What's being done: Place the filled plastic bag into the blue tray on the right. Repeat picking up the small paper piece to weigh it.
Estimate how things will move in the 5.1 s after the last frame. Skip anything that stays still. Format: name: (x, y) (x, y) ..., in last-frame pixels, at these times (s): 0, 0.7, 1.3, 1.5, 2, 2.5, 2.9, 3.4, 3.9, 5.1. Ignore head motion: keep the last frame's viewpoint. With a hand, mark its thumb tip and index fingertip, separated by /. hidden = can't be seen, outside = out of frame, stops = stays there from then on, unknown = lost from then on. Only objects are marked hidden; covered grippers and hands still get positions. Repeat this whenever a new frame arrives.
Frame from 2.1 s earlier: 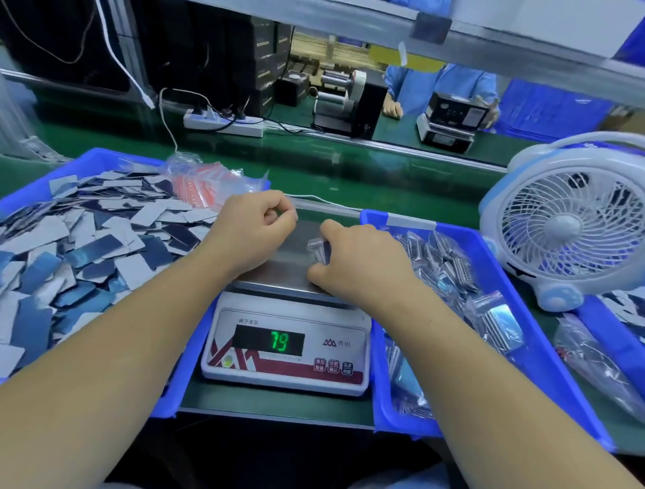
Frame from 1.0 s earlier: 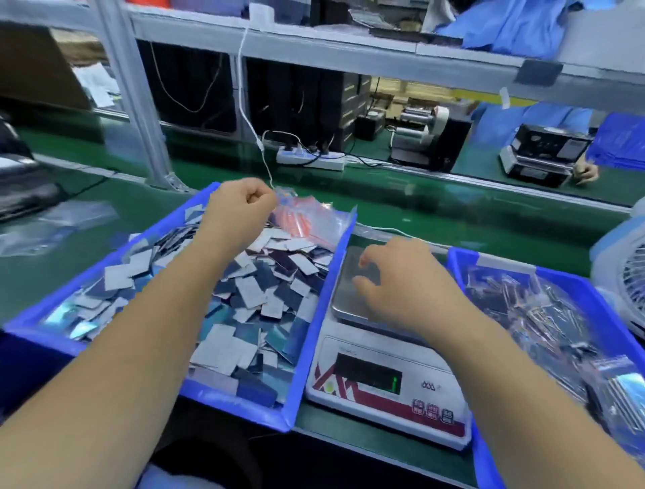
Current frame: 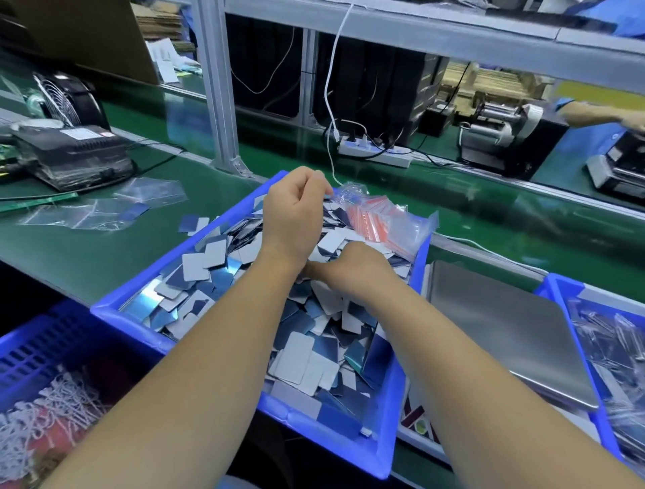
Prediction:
bunch of blue and white cards: hidden (324, 244) (374, 265) (387, 259) (494, 277) (513, 306) (493, 314) (493, 314) (493, 314) (501, 317)
left hand: (318, 179)/(328, 197) (314, 177)/(326, 194) (354, 196)/(361, 196) (398, 277)/(399, 220) (485, 299)/(501, 241) (508, 321)/(500, 277) (504, 280)/(490, 255) (464, 258)/(473, 267) (479, 273)/(490, 280) (505, 316)/(508, 299)
right hand: (293, 266)/(337, 278) (296, 263)/(326, 256) (378, 257)/(405, 247) (390, 251)/(416, 243) (500, 275)/(504, 258) (516, 302)/(526, 320) (534, 297)/(543, 311) (549, 297)/(545, 306) (534, 296)/(519, 271) (512, 325)/(523, 310)

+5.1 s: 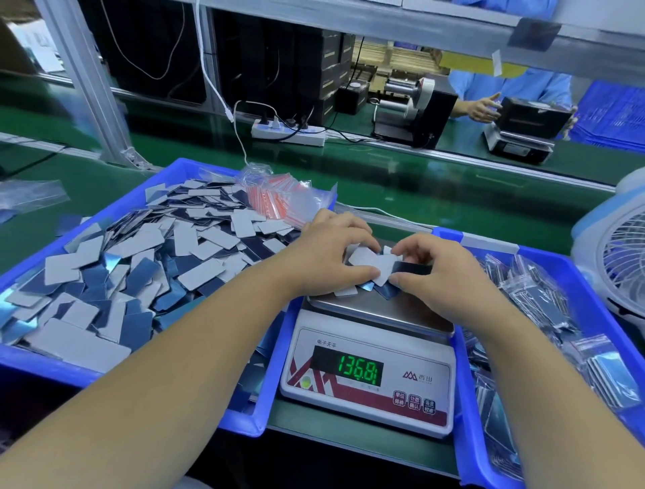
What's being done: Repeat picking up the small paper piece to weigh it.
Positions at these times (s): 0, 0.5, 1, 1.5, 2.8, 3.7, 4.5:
small blue card: hidden (381, 250) (380, 248) (275, 245) (365, 270) hidden hidden
left hand: (379, 269)/(383, 253) (381, 258)/(383, 256) (374, 255)/(381, 244) (263, 241)/(272, 237) (350, 241)/(344, 233) (362, 260)/(324, 252) (368, 292)/(339, 263)
right hand: (389, 276)/(393, 260) (387, 264)/(404, 258) (383, 254)/(402, 253) (398, 251)/(404, 253) (397, 253)/(399, 254) (388, 270)/(382, 248) (381, 291)/(390, 261)

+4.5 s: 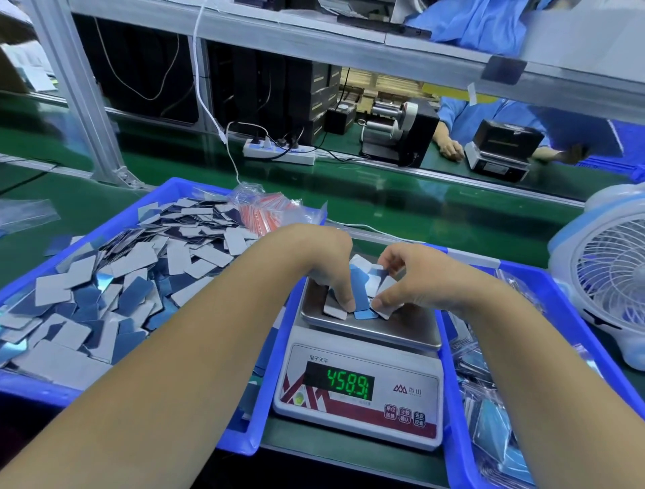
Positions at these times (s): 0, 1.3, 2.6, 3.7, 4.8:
bunch of blue and white cards: (363, 289) (379, 262) (365, 271) (378, 266) (378, 272)
left hand: (358, 308)/(330, 279) (362, 267)/(376, 251) (361, 284)/(381, 239) (361, 282)/(380, 251) (373, 278)/(382, 234)
right hand: (370, 306)/(378, 277) (387, 267)/(391, 267) (373, 265)/(354, 256) (389, 263)/(382, 256) (375, 288)/(364, 248)

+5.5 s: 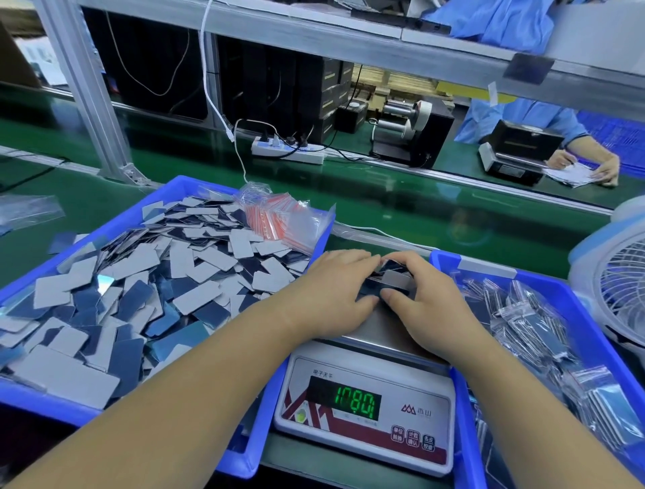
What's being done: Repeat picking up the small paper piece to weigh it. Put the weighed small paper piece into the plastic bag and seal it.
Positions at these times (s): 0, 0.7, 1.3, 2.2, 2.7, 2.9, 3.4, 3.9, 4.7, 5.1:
bunch of blue and white cards: (389, 281) (385, 287) (394, 295) (383, 287) (400, 283) (397, 290) (392, 265) (389, 284) (383, 296) (383, 294)
left hand: (377, 293)/(386, 254) (379, 298)/(387, 277) (381, 294)/(394, 269) (381, 287)/(396, 264) (375, 297)/(405, 237) (375, 307)/(392, 255) (374, 282)/(393, 222) (380, 289)/(396, 227) (295, 228)/(279, 222) (274, 215)/(279, 219)
right hand: (382, 289)/(376, 262) (390, 270)/(380, 261) (410, 295)/(402, 278) (390, 288)/(390, 278) (388, 293)/(386, 276) (383, 302)/(378, 280) (408, 282)/(398, 260) (380, 293)/(374, 269) (378, 306)/(380, 293) (377, 302)/(380, 295)

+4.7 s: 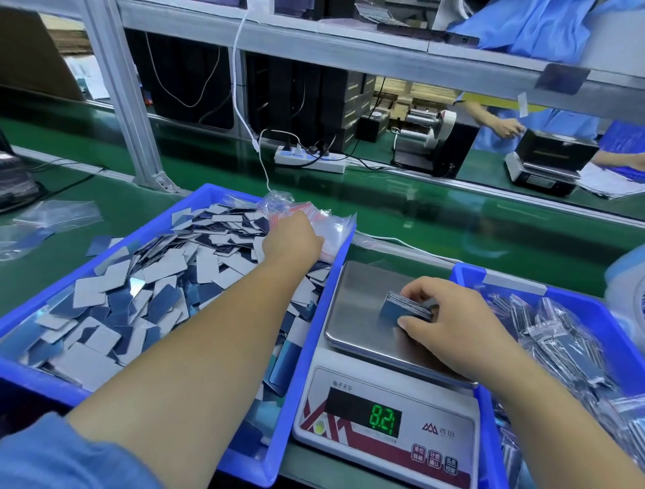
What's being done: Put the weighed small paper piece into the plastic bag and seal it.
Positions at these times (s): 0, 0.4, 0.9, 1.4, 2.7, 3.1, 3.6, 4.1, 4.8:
bunch of blue and white cards: (405, 310) (405, 307) (421, 274) (413, 282) (405, 278) (413, 272) (405, 280) (399, 276) (378, 264)
small clear zip bag: hidden (319, 207) (394, 245) (379, 252) (349, 233) (358, 248) (363, 252) (372, 254) (379, 254)
left hand: (316, 237)/(301, 231) (297, 224)/(301, 228) (392, 276)/(381, 270) (382, 282)/(385, 285) (382, 237)/(374, 267) (386, 261)/(389, 266) (391, 268)/(395, 263) (396, 277)/(392, 276) (398, 277)/(378, 274)
right hand: (399, 319)/(401, 306) (399, 315)/(402, 308) (415, 278)/(412, 267) (409, 291)/(414, 272) (403, 288)/(397, 263) (408, 282)/(404, 261) (395, 290)/(398, 266) (396, 292)/(409, 268) (399, 283)/(409, 271)

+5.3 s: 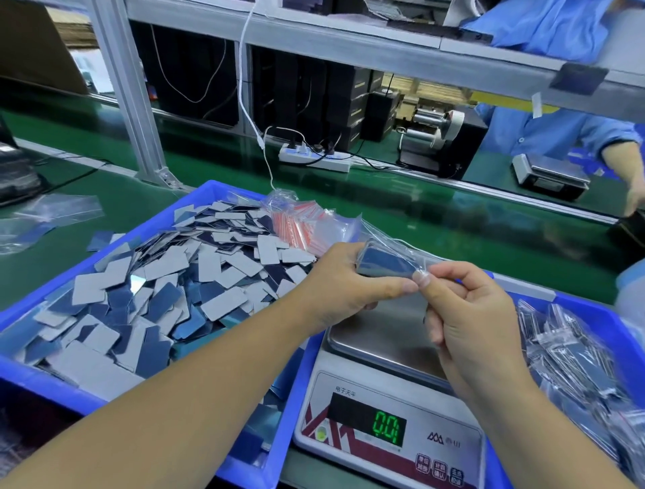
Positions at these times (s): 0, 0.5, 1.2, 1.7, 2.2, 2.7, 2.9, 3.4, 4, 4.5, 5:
bunch of blue and white cards: (385, 263) (379, 262) (383, 270) (397, 280) (400, 300) (392, 299) (390, 298) (400, 309) (400, 312) (398, 315) (401, 317)
small clear zip bag: (389, 256) (385, 255) (388, 262) (401, 273) (401, 293) (395, 288) (394, 288) (401, 300) (400, 304) (398, 309) (401, 310)
left hand: (412, 285)/(402, 277) (410, 280)/(380, 270) (415, 298)/(409, 268) (409, 295)/(418, 269) (416, 292)/(418, 278) (401, 272)/(402, 268) (398, 271)/(398, 267) (402, 276)/(395, 276) (400, 280)/(396, 280) (411, 286)/(413, 286) (400, 288)/(404, 287)
right hand: (421, 274)/(429, 271) (409, 278)/(421, 271) (416, 280)/(419, 276) (423, 275)/(430, 270) (419, 281)/(426, 274) (419, 280)/(432, 269) (424, 280)/(441, 270) (429, 280)/(438, 272) (415, 288)/(428, 272) (410, 293)/(423, 279) (411, 295)/(442, 282)

